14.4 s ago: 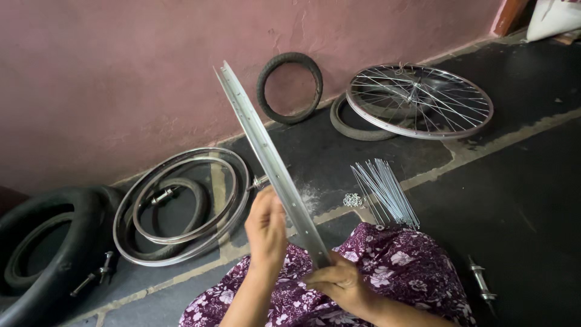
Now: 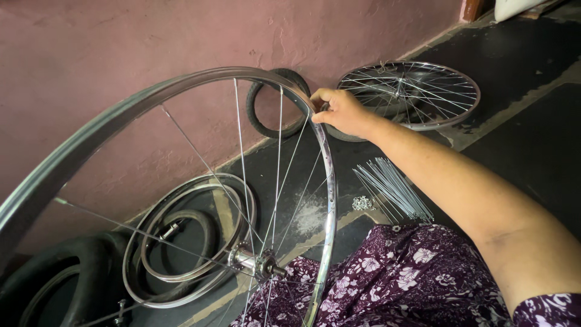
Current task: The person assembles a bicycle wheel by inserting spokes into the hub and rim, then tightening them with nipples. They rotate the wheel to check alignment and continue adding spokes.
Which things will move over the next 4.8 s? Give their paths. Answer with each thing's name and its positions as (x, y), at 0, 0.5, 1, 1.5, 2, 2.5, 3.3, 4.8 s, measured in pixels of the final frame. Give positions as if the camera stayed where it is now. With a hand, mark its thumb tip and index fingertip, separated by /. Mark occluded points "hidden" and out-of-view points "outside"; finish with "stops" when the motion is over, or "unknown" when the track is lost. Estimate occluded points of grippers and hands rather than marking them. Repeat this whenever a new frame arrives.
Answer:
partly laced silver bicycle wheel: (218, 245) (202, 248) (206, 252) (212, 257) (230, 240) (241, 217) (244, 217) (248, 217)
right hand: (313, 119)/(307, 108) (279, 91)/(271, 79) (342, 173)/(344, 171) (348, 236)/(343, 231) (342, 249)/(339, 245) (338, 251)/(334, 249) (320, 318)/(316, 314) (396, 230)/(391, 221)

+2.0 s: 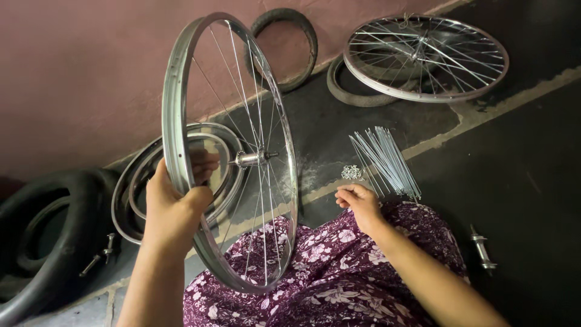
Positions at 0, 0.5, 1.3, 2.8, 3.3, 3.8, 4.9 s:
partly laced silver bicycle wheel: (243, 158) (253, 143) (254, 147) (258, 148) (260, 146) stops
left hand: (201, 196)/(201, 154) (236, 143)/(231, 123) (295, 184)/(299, 171) (298, 188)/(300, 186) (299, 182)/(304, 180) (307, 179)/(311, 177) (303, 178)/(308, 175)
right hand: (339, 190)/(337, 187) (335, 192)/(332, 191) (312, 239)/(310, 236) (392, 174)/(390, 165) (327, 186)/(325, 182) (310, 183)/(309, 175) (305, 182)/(305, 173)

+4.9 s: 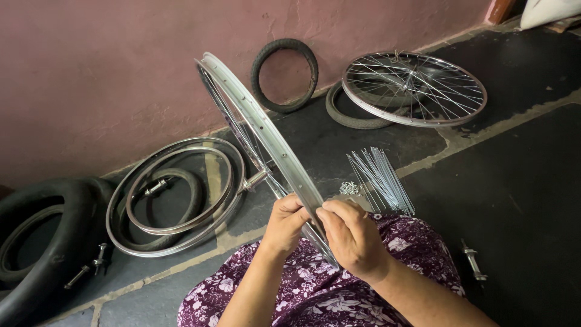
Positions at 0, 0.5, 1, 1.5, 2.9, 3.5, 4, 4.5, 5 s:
partly laced silver bicycle wheel: (269, 169) (272, 167) (270, 168) (271, 169) (271, 172) (242, 178) (218, 197) (259, 168) (295, 182)
left hand: (313, 209)/(318, 206) (318, 211)/(322, 206) (312, 216)/(318, 210) (313, 214)/(320, 213) (313, 217)/(321, 210) (222, 157)/(185, 127) (171, 189)/(129, 148) (176, 230)/(159, 204) (239, 261)/(224, 242)
right hand: (318, 215)/(321, 205) (331, 226)/(325, 214) (342, 246)/(351, 218) (345, 246)/(347, 226) (324, 262)/(337, 230) (294, 281)/(308, 244) (290, 235)/(292, 242) (349, 186)/(361, 176) (380, 189)/(387, 178)

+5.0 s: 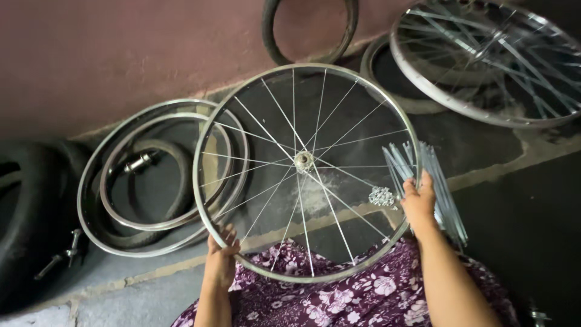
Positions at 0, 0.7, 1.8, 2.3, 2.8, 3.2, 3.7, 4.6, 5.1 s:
partly laced silver bicycle wheel: (305, 164) (308, 172) (309, 172) (313, 174) (314, 174) (314, 175) (334, 171) stops
left hand: (235, 250)/(219, 224) (214, 235)/(226, 238) (235, 230)/(211, 232) (201, 237)/(210, 245) (206, 222)/(212, 221) (205, 222)/(214, 225) (237, 215)/(244, 212) (336, 224)/(292, 191) (341, 212)/(302, 177)
right hand: (406, 182)/(416, 170) (420, 182)/(412, 189) (420, 184)/(417, 188) (421, 186)/(419, 190) (421, 188)/(419, 193) (421, 189)/(419, 191) (448, 188)/(443, 190) (355, 156)/(362, 128) (341, 152)/(354, 128)

